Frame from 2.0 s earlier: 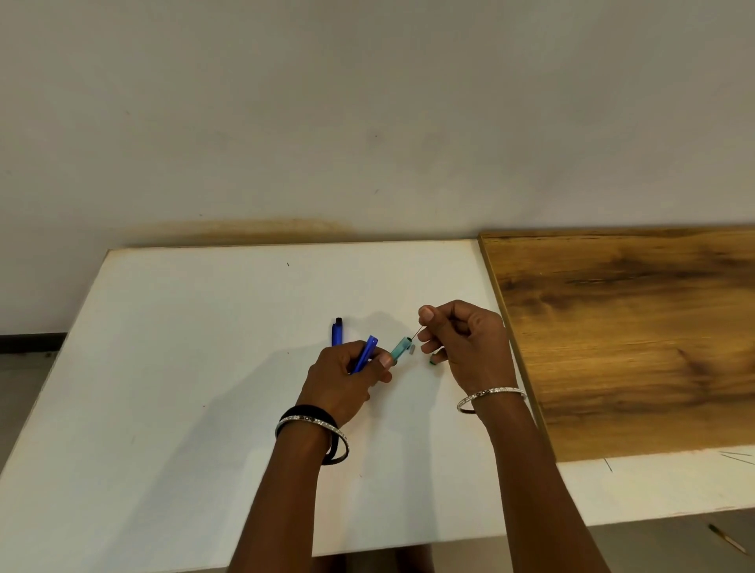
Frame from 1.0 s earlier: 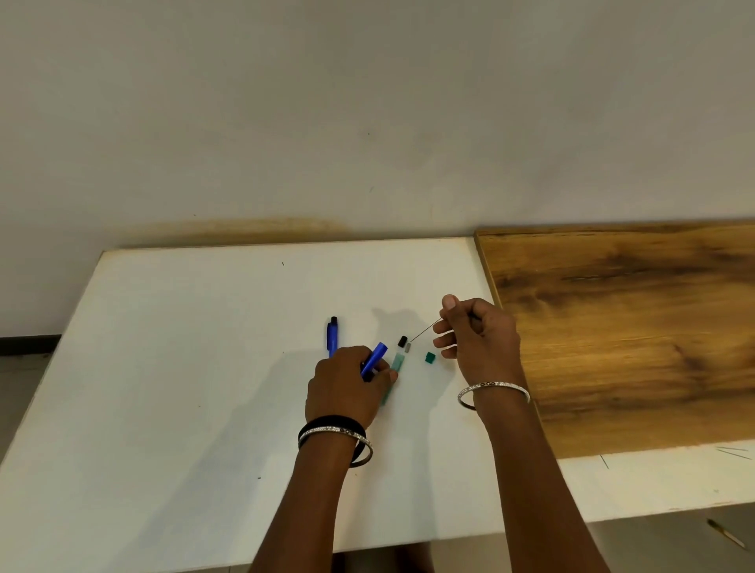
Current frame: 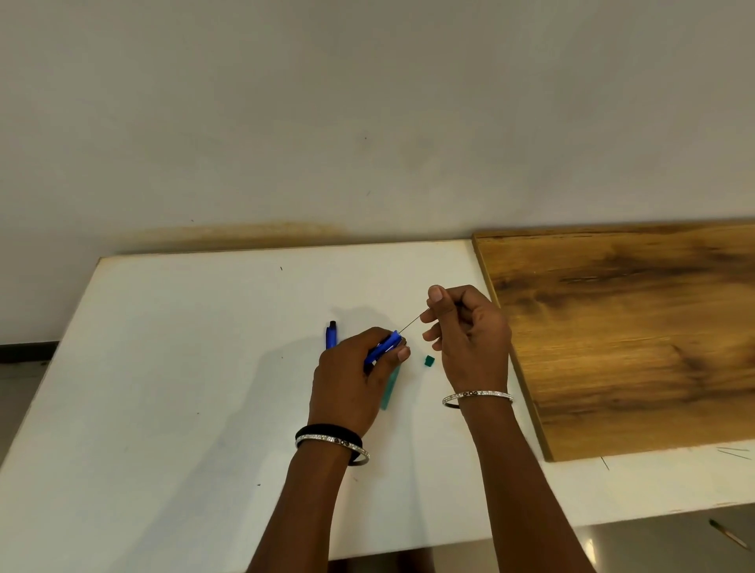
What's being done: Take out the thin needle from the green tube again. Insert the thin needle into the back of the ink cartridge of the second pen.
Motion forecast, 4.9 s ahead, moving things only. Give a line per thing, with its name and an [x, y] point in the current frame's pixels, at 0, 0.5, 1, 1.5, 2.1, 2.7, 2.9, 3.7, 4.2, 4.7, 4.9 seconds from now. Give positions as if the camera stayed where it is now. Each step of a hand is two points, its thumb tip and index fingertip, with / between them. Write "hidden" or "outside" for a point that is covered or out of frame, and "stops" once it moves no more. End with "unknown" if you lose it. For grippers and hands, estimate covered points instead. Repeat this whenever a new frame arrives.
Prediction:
blue mechanical pen: [369, 360] [363, 357] [354, 352] [353, 350] [351, 354] [348, 360] stops
small black pen cap: [402, 344] [402, 344] [402, 344] [402, 344] hidden hidden hidden [406, 344] [389, 330] stops
small pale eraser plug: hidden hidden [407, 352] [400, 321] [383, 326] [379, 331] [376, 324] [374, 324] [382, 334] hidden hidden
left hand: [403, 342]/[391, 328] [399, 335]/[389, 329] [384, 332]/[385, 323] [386, 335]/[381, 321] [383, 336]/[373, 322] [381, 338]/[373, 326] [382, 334]/[376, 326] [384, 336]/[369, 330] [389, 342]/[372, 338] [389, 339]/[378, 339] [384, 337]/[382, 339]
right hand: [439, 287]/[434, 299] [405, 310]/[403, 319] [407, 340]/[413, 329] [407, 320]/[407, 315] [392, 323]/[389, 316] [386, 330]/[382, 324] [393, 321]/[386, 308] [407, 341]/[405, 331] [397, 327]/[386, 318] [396, 330]/[393, 321] [392, 332]/[390, 323]

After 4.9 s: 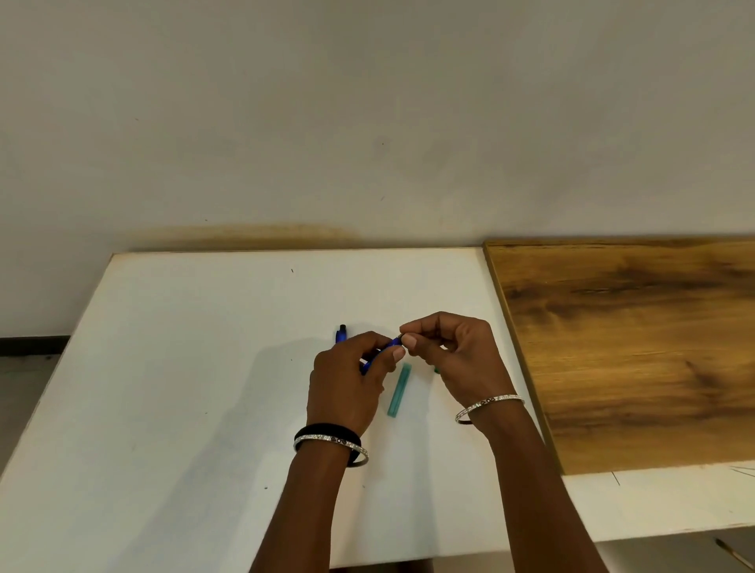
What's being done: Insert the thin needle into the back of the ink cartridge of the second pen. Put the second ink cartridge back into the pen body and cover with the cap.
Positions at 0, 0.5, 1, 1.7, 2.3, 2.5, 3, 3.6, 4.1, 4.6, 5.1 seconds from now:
blue mechanical pen: [365, 367] [388, 349] [473, 339] [506, 346] [512, 347] [513, 347] [514, 347] [443, 331] [377, 372] [375, 378] [369, 378]
small black pen cap: [402, 338] [459, 324] [520, 309] [566, 329] [573, 336] [577, 334] [579, 334] [473, 290] [382, 318] [378, 326] [369, 328]
left hand: [398, 343]/[395, 346] [404, 336]/[389, 316] [420, 371]/[426, 368] [423, 368]/[436, 370] [421, 365]/[435, 361] [420, 364]/[434, 361] [420, 362]/[434, 360] [327, 333]/[333, 334] [333, 347]/[338, 348] [331, 354]/[331, 356] [334, 357]/[332, 356]
right hand: [406, 339]/[404, 330] [404, 329]/[391, 330] [534, 296]/[500, 304] [555, 312]/[539, 318] [562, 317]/[550, 325] [566, 315]/[548, 324] [572, 313]/[548, 325] [445, 305]/[447, 296] [362, 347]/[382, 363] [358, 350]/[385, 366] [360, 357]/[378, 369]

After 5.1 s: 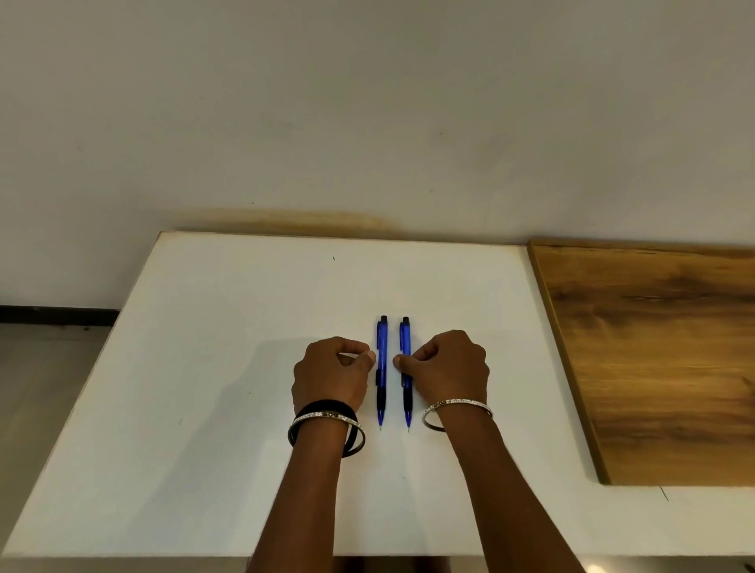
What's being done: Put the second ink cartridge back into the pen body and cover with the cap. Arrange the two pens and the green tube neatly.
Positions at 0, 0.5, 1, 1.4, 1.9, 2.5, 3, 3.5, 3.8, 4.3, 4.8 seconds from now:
blue mechanical pen: [406, 371] [398, 370] [396, 370] [399, 324] stops
green tube: [448, 397] [448, 397] [448, 397] [448, 397] [453, 376] [459, 343] [460, 336] [452, 337] [446, 364] [425, 371] [418, 372]
small green tube cap: [481, 366] [481, 366] [481, 366] [481, 366] hidden hidden [463, 319] [450, 324] [442, 335] [419, 341] [413, 344]
left hand: [371, 347]/[369, 346] [371, 349]/[366, 349] [373, 349]/[370, 351] [386, 345]/[387, 346] [447, 369]/[424, 368] [449, 343]/[434, 350] [442, 337]/[439, 335] [433, 338]/[431, 336] [417, 319]/[418, 346] [362, 324]/[361, 331] [359, 327]/[362, 335]
right hand: [396, 349]/[413, 362] [389, 348]/[403, 361] [391, 342]/[405, 362] [470, 323]/[477, 335] [459, 355]/[487, 359] [467, 335]/[467, 337] [463, 324]/[457, 309] [452, 334]/[446, 317] [444, 340]/[439, 329] [417, 341]/[421, 338] [402, 349]/[420, 342]

